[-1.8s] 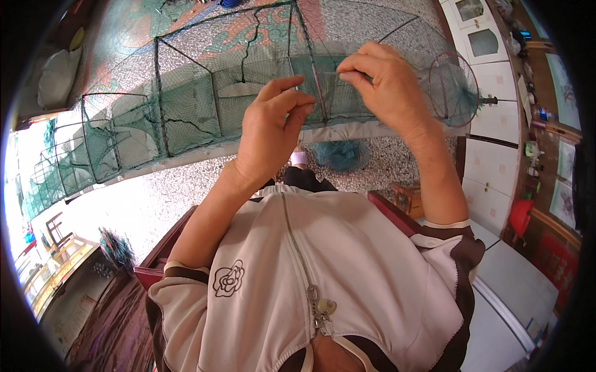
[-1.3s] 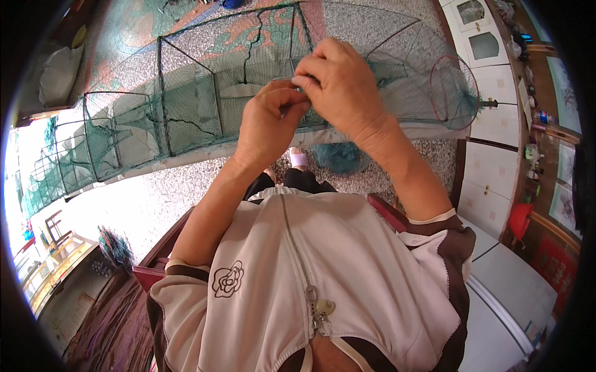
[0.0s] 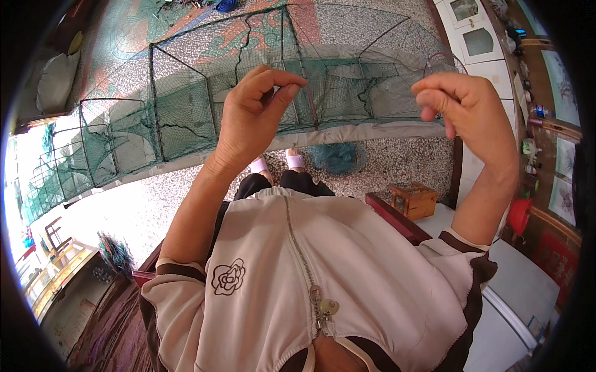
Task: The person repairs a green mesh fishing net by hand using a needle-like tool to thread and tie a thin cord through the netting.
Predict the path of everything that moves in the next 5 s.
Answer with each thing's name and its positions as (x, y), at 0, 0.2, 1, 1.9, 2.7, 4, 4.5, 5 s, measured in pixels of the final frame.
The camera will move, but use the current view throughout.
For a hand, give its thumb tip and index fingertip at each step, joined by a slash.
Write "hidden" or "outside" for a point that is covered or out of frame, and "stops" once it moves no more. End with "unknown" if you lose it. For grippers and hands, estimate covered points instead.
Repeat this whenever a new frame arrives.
netting needle wound with green cord: hidden hidden (329, 85) hidden (534, 187) hidden hidden hidden
left hand: (292, 88)/(295, 87) (289, 101)/(295, 100) (299, 132)/(305, 130) (307, 131)/(301, 115) (310, 119)/(320, 113) (296, 132)/(298, 128) (297, 125)/(291, 104) (305, 118)/(320, 103)
right hand: (420, 88)/(419, 90) (423, 58)/(417, 54) (332, 84)/(330, 79) (359, 72)/(350, 61) (568, 197)/(568, 202) (287, 99)/(292, 93) outside unknown

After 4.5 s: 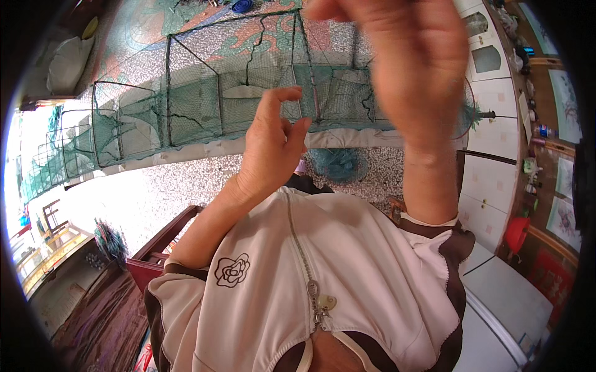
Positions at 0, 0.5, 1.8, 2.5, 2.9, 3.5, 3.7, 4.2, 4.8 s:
netting needle wound with green cord: hidden hidden (327, 106) (297, 106) (489, 201) (355, 107) (343, 111) hidden hidden
left hand: (304, 122)/(300, 102) (312, 116)/(328, 103) (292, 138)/(300, 134) (291, 139)/(294, 115) (317, 130)/(325, 95) (301, 151)/(314, 147) (288, 151)/(304, 143) (288, 138)/(299, 135) (298, 144)/(299, 111)

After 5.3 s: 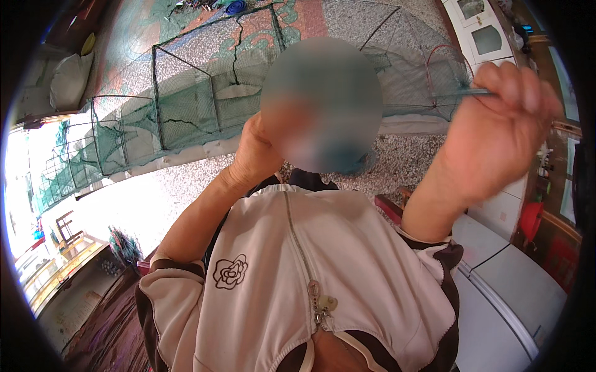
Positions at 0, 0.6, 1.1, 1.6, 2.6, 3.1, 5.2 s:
netting needle wound with green cord: (476, 92) (322, 97) (290, 117) (271, 117) hidden hidden hidden
left hand: (299, 130)/(310, 118) (283, 145)/(295, 137) (290, 147)/(298, 139) (288, 162)/(293, 155) (288, 115)/(295, 124) (249, 119)/(261, 125) (243, 131)/(263, 134)
right hand: (544, 100)/(540, 104) (332, 96)/(334, 92) (298, 116)/(292, 107) (277, 138)/(273, 135) (318, 25)/(322, 20) (326, 6)/(325, 16) (280, 9)/(273, 17)

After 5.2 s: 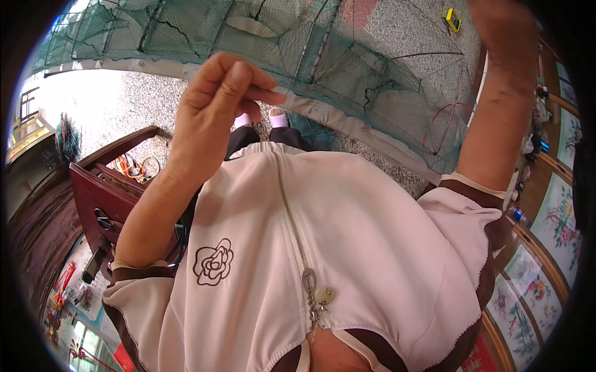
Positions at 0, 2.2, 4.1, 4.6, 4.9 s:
netting needle wound with green cord: hidden hidden hidden (270, 48) (251, 66)
left hand: (235, 69)/(254, 82) (212, 70)/(232, 78) (209, 70)/(225, 75) (208, 78)/(221, 87) (208, 87)/(218, 94)

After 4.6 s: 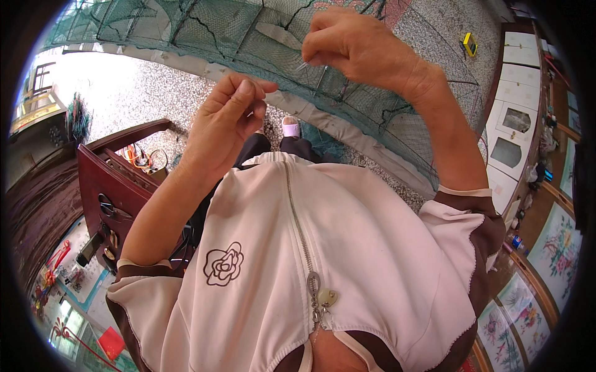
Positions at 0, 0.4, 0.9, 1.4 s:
netting needle wound with green cord: (308, 62) (288, 77) hidden hidden
left hand: (246, 81)/(257, 92) (241, 89)/(250, 97) (261, 103)/(262, 93) (253, 69)/(266, 75)
right hand: (316, 58)/(315, 56) (290, 79)/(285, 69) (223, 102)/(225, 92) unknown

